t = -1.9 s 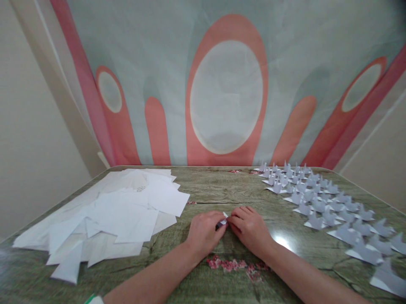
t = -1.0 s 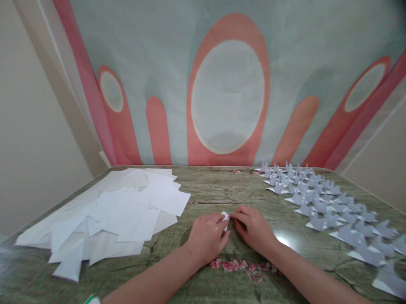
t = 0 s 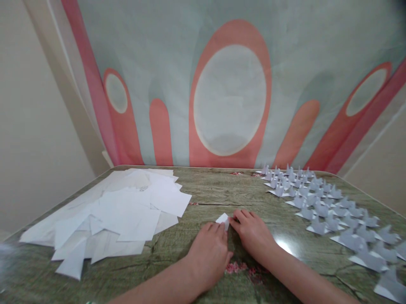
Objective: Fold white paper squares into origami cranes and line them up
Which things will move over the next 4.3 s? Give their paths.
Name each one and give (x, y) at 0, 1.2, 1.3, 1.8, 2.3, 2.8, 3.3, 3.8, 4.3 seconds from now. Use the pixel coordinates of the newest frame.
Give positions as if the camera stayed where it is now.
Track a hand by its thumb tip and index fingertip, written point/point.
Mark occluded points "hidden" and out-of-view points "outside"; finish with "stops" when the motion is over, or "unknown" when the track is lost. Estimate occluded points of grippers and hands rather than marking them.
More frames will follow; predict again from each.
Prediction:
left hand: (235, 253)/(229, 233) (221, 229)/(224, 221) (221, 227)/(224, 221) (218, 222)/(224, 220) (217, 221)/(223, 219) (217, 218)/(223, 217) (219, 217)/(221, 216) (218, 217)/(222, 216) (221, 219)/(224, 217)
right hand: (236, 227)/(231, 224) (235, 228)/(225, 225) (233, 227)/(225, 223) (232, 226)/(224, 219) (227, 218)/(222, 217) stops

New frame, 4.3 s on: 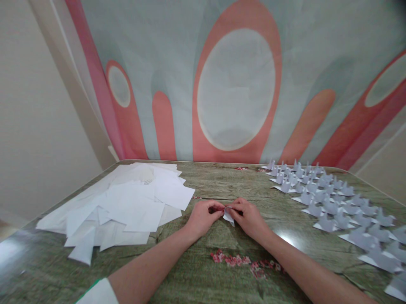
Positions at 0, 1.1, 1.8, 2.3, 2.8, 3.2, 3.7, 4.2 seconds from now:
right hand: (230, 210)/(223, 209) (230, 212)/(228, 217) (230, 215)/(229, 218) (234, 213)/(227, 207) (230, 216)/(226, 209) (229, 214)/(226, 210) (231, 214)/(227, 215) (229, 212)/(226, 213)

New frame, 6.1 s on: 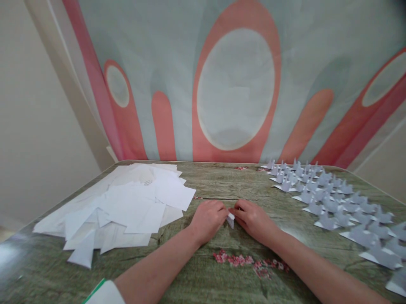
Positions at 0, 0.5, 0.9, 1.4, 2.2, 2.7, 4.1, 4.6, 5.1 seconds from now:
left hand: (229, 217)/(227, 217) (231, 218)/(230, 217) (233, 218)/(234, 218) (231, 217)/(230, 218) (228, 214)/(225, 215) (225, 214)/(222, 216) (220, 215)/(229, 215) stops
right hand: (234, 215)/(229, 214) (235, 215)/(231, 214) (235, 215)/(232, 215) (234, 216)/(233, 217) (234, 216)/(232, 216) (234, 215)/(233, 216) (235, 219)/(224, 219) (233, 223)/(227, 223) (235, 230)/(233, 236)

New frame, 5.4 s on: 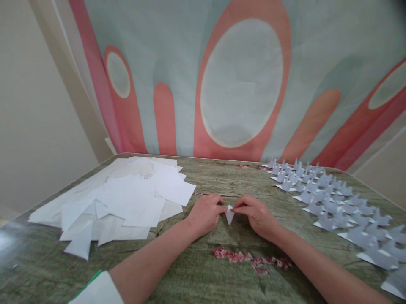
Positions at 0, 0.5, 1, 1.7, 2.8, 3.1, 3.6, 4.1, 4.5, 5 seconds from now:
partly folded white paper crane: (230, 214) (225, 216) (227, 215) (229, 214) (232, 202) (231, 203) (230, 209) (232, 206) (227, 202) (226, 202)
left hand: (221, 212)/(229, 211) (223, 213)/(228, 213) (222, 213)/(230, 210) (227, 215)/(230, 209) (231, 207)/(227, 205) (232, 207)/(228, 200) (229, 205)/(228, 208) (228, 202)/(228, 207) (225, 196)/(225, 203) (224, 195)/(224, 201)
right hand: (239, 210)/(231, 214) (232, 216)/(229, 219) (236, 212)/(229, 207) (234, 209)/(234, 209) (236, 203)/(237, 194) (234, 204)/(233, 201) (231, 210)/(232, 215) (233, 205)/(235, 214) (234, 204)/(234, 213) (233, 217)/(229, 198)

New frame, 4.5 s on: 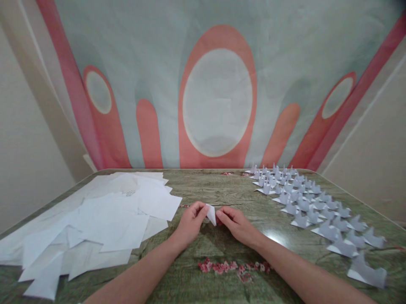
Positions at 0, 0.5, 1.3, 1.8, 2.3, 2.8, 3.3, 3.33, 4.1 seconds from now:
left hand: (209, 207)/(210, 214) (208, 206)/(209, 212) (209, 204)/(212, 210) (208, 205)/(212, 210) (208, 205)/(211, 213) (208, 206)/(208, 216) (210, 206)/(212, 213) (210, 206)/(213, 213) (214, 213)/(215, 223)
right hand: (218, 214)/(218, 224) (217, 228)/(213, 209) (214, 229)/(211, 205) (213, 231)/(210, 206) (214, 229)/(211, 207) (215, 225)/(212, 206) (221, 218)/(213, 212) (221, 219)/(213, 212) (220, 215)/(216, 213)

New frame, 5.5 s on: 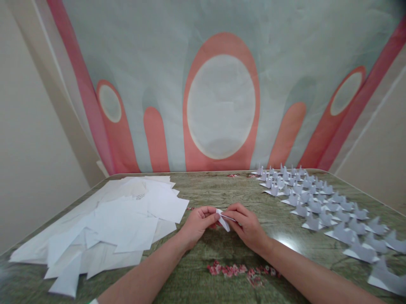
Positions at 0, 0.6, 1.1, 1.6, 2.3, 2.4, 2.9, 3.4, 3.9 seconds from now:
left hand: (221, 214)/(220, 215) (223, 220)/(219, 215) (222, 216)/(221, 216) (224, 218)/(223, 218) (223, 216)/(222, 218) (224, 217)/(221, 219) (222, 220)/(218, 229) (222, 217)/(222, 228) (224, 219)/(221, 220)
right hand: (228, 219)/(220, 216) (225, 217)/(223, 219) (225, 218)/(222, 220) (226, 215)/(224, 219) (225, 213)/(226, 210) (225, 214)/(226, 210) (223, 216)/(226, 209) (224, 217)/(226, 211) (223, 218)/(227, 215)

